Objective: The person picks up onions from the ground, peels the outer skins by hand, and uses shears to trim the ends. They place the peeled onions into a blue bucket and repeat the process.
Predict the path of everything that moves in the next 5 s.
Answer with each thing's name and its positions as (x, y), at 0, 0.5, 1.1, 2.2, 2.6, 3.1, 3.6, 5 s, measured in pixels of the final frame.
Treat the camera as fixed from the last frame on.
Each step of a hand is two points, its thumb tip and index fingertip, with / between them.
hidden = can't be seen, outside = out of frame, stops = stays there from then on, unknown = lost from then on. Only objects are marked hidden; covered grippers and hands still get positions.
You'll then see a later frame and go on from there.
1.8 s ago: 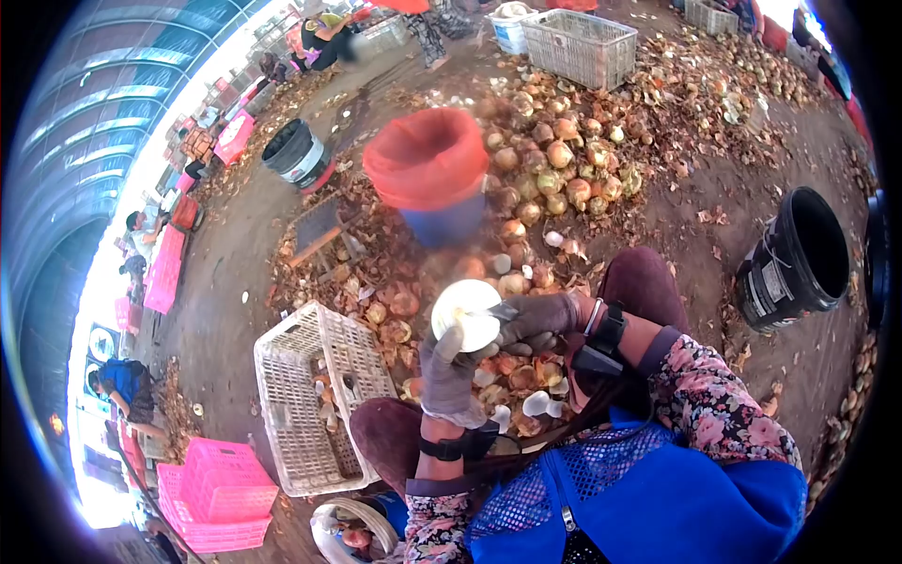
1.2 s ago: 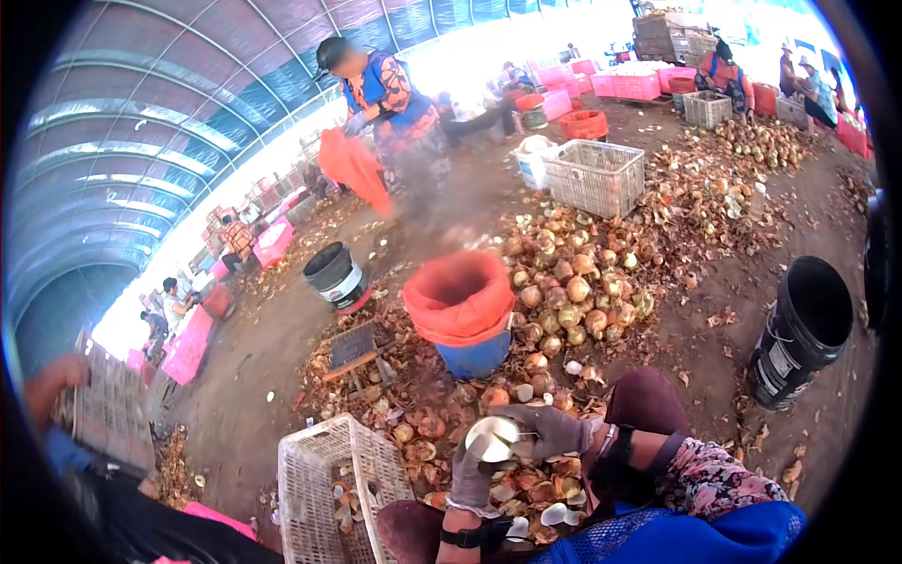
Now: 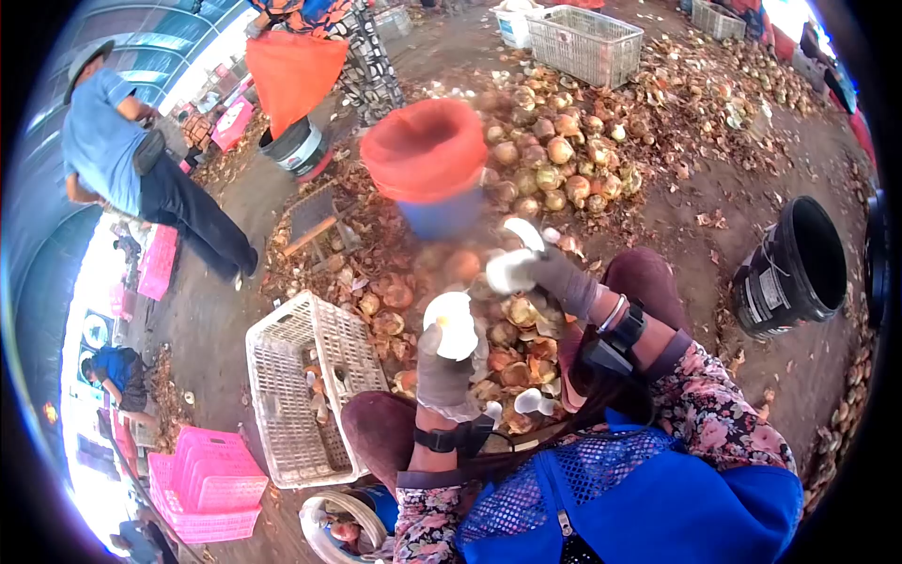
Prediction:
small curved knife: (524, 235) (454, 146) (476, 300) (479, 322) (497, 284) (483, 283) (491, 285) (527, 221)
peeled white onion: (450, 324) (422, 313) (447, 317) (451, 323) (450, 324) (442, 327) (454, 318) (425, 340)
left hand: (432, 325)/(468, 305) (411, 314)/(413, 291) (433, 315)/(428, 302) (446, 320)/(448, 296) (450, 323)/(455, 301) (449, 331)/(425, 300) (456, 325)/(451, 295) (395, 358)/(437, 315)
right hand: (513, 279)/(509, 283) (441, 161)/(436, 178) (457, 334)/(457, 301) (463, 338)/(458, 297) (468, 319)/(461, 309) (466, 316)/(452, 306) (474, 312)/(454, 291) (515, 259)/(485, 263)

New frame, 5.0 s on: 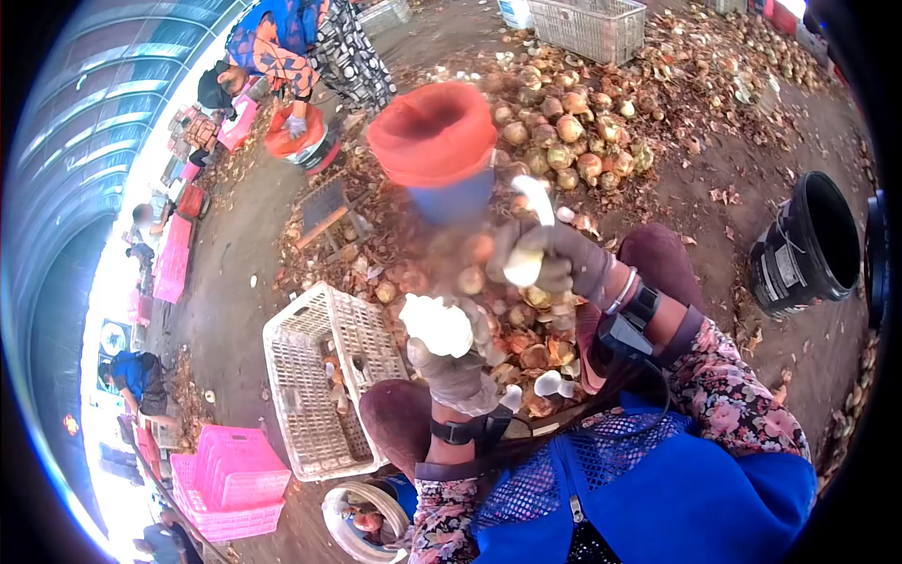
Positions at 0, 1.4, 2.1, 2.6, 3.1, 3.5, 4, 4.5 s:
small curved knife: (537, 200) (569, 225) (543, 243) (543, 213) (502, 286) (502, 297) (503, 293) (511, 301)
yellow-brown onion: hidden hidden hidden (510, 234) (456, 295) (463, 298) (481, 303) (489, 320)
left hand: (407, 345)/(449, 300) (545, 297)/(539, 276) (530, 348)/(514, 317) (528, 265)/(499, 200) (472, 300)/(460, 273) (496, 313)/(458, 272) (504, 301)/(475, 286) (466, 317)/(489, 308)
right hand: (526, 239)/(496, 244) (568, 230)/(562, 215) (570, 250)/(541, 228) (544, 228)/(522, 208) (505, 300)/(483, 256) (517, 301)/(488, 279) (530, 296)/(495, 269) (516, 333)/(525, 338)

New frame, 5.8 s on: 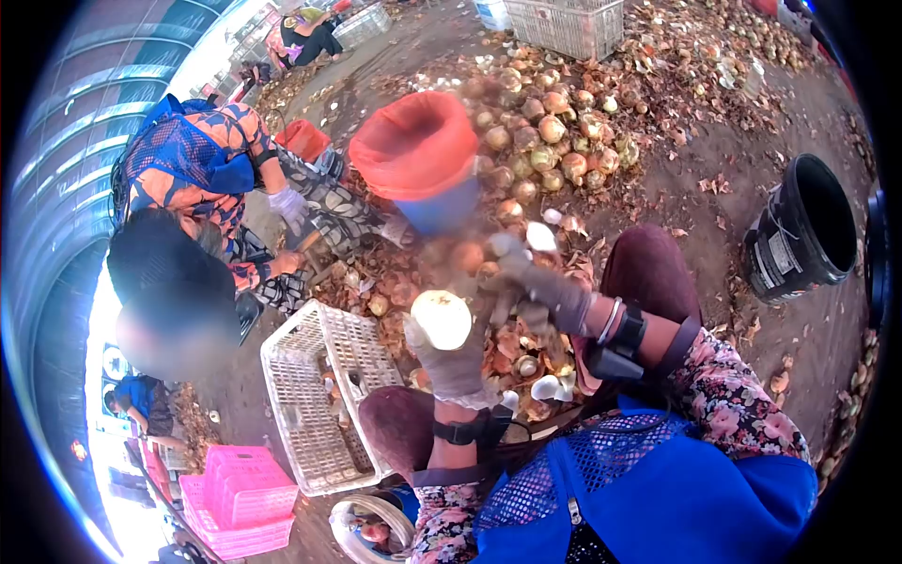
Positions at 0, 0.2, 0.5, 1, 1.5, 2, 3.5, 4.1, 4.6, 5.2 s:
small curved knife: (505, 247) (487, 274) (498, 293) (494, 303) (485, 275) (505, 298) (500, 272) (517, 254) (589, 172) (505, 271)
yellow-brown onion: (441, 319) (458, 307) (461, 305) (470, 314) (462, 324) (480, 314) (476, 306) (466, 310) (420, 310) (474, 318)
left hand: (400, 325)/(443, 287) (424, 319)/(465, 287) (480, 313)/(445, 282) (500, 320)/(445, 299) (451, 337)/(465, 299) (496, 319)/(482, 299) (492, 314)/(461, 289) (486, 313)/(452, 297) (426, 326)/(417, 294) (497, 336)/(466, 298)
right hand: (502, 269)/(491, 296) (494, 295)/(475, 316) (497, 312)/(477, 285) (489, 315)/(481, 305) (488, 311)/(496, 327) (496, 302)/(492, 288) (499, 290)/(482, 275) (506, 281)/(498, 289) (557, 237)/(546, 234) (496, 297)/(487, 291)

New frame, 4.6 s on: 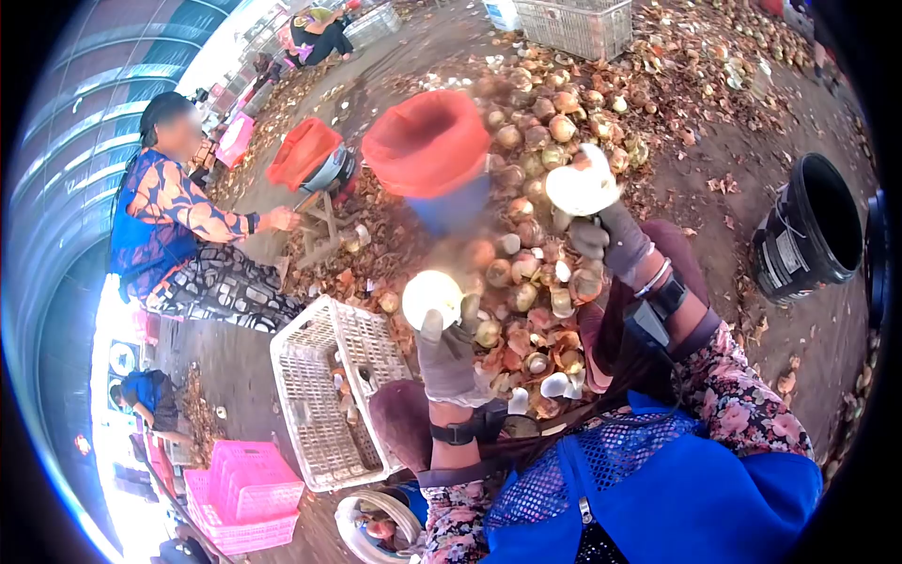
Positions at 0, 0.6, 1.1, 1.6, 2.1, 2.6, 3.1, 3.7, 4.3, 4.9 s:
small curved knife: (599, 166) (517, 262) (525, 244) (479, 172) hidden hidden hidden (483, 280) (487, 311) (485, 304)
yellow-brown onion: (433, 300) (486, 308) (439, 300) (430, 194) hidden hidden hidden hidden hidden hidden
large orange-skinned onion: hidden hidden hidden hidden hidden (581, 285) (467, 308) (430, 321) (436, 323) (456, 327)
left hand: (439, 316)/(430, 285) (509, 327)/(479, 289) (432, 313)/(441, 282) (427, 313)/(416, 299) (411, 320)/(414, 301) (404, 324)/(415, 306) (430, 316)/(416, 300) (434, 345)/(425, 302) (479, 331)/(405, 302) (466, 332)/(441, 301)
right hand: (568, 230)/(558, 228) (509, 287)/(500, 283) (515, 278)/(505, 270) (462, 192)/(450, 196) (573, 218)/(575, 217) (573, 277)/(587, 271) (478, 290)/(468, 309) (473, 300)/(463, 282) (486, 320)/(461, 288) (496, 302)/(450, 279)

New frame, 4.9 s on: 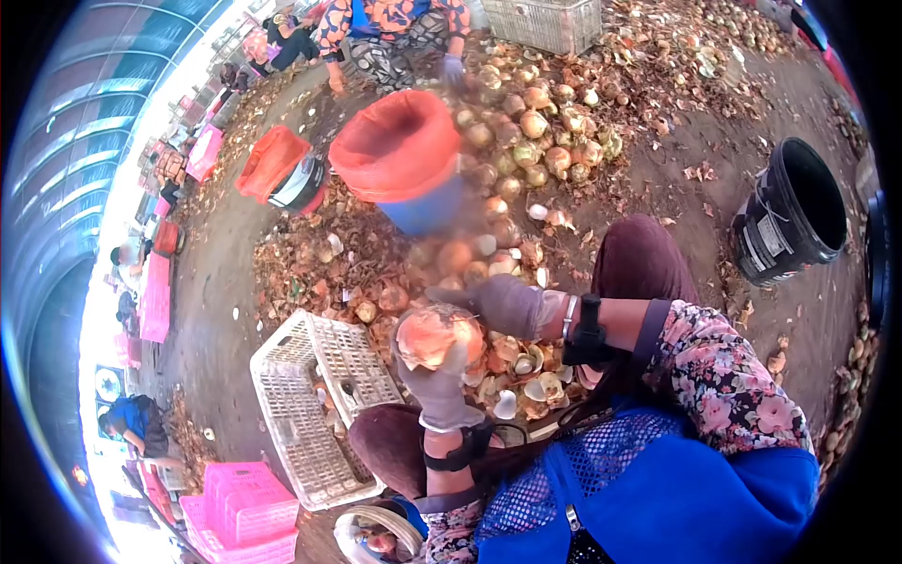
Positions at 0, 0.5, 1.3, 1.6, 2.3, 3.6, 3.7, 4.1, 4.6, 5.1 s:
small curved knife: (467, 312) (465, 306) (509, 226) (503, 233) (477, 323) (481, 283) (476, 319) (460, 326) (468, 318) (465, 318)
large orange-skinned onion: (438, 338) (454, 356) (443, 325) (395, 335) (435, 326) (424, 330) (424, 331) (427, 338) (444, 341) (449, 338)
left hand: (449, 344)/(420, 312) (414, 375)/(437, 315) (409, 347)/(427, 300) (395, 355)/(380, 318) (432, 338)/(439, 301) (439, 345)/(401, 310) (448, 339)/(394, 309) (445, 350)/(401, 309) (485, 344)/(404, 315) (480, 343)/(414, 314)
right hand: (477, 308)/(429, 289) (469, 328)/(445, 315) (485, 256)/(470, 268) (487, 258)/(475, 257) (466, 327)/(446, 307) (485, 309)/(461, 265) (480, 329)/(447, 291) (471, 341)/(443, 286) (460, 347)/(442, 331) (477, 350)/(447, 321)

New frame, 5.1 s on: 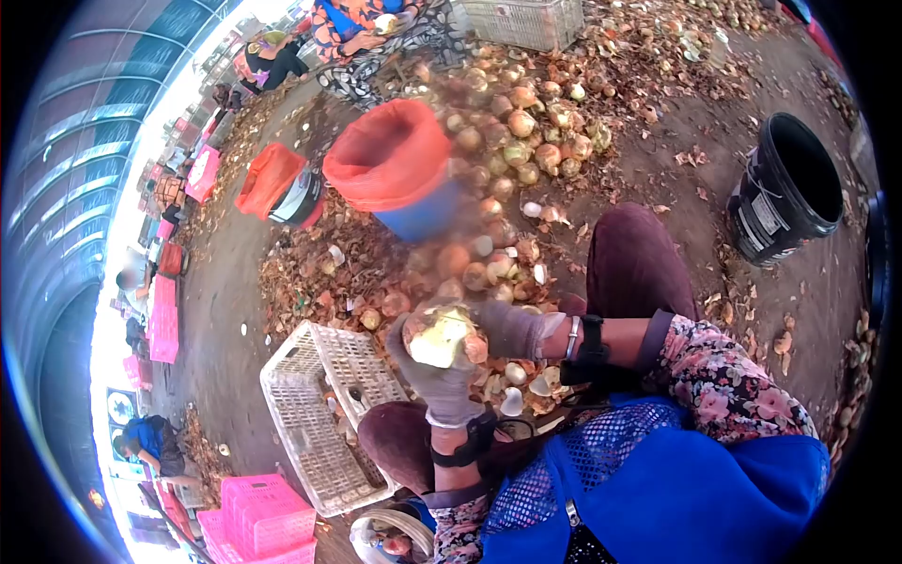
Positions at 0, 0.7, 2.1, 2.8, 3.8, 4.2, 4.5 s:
small curved knife: (459, 318) (454, 317) (479, 267) (493, 251) (477, 271) (500, 244) (486, 280)
large orange-skinned onion: (441, 337) (445, 335) (452, 321) (440, 319) (440, 325) (399, 334) (398, 336)
left hand: (470, 340)/(407, 316) (445, 344)/(423, 313) (473, 336)/(435, 304) (461, 327)/(421, 309) (461, 330)/(422, 311) (380, 341)/(397, 314) (373, 344)/(392, 318)
right hand: (472, 348)/(441, 321) (461, 344)/(427, 296) (479, 309)/(483, 314) (494, 267)/(478, 229) (472, 293)/(466, 296) (501, 261)/(496, 231) (500, 286)/(470, 266)

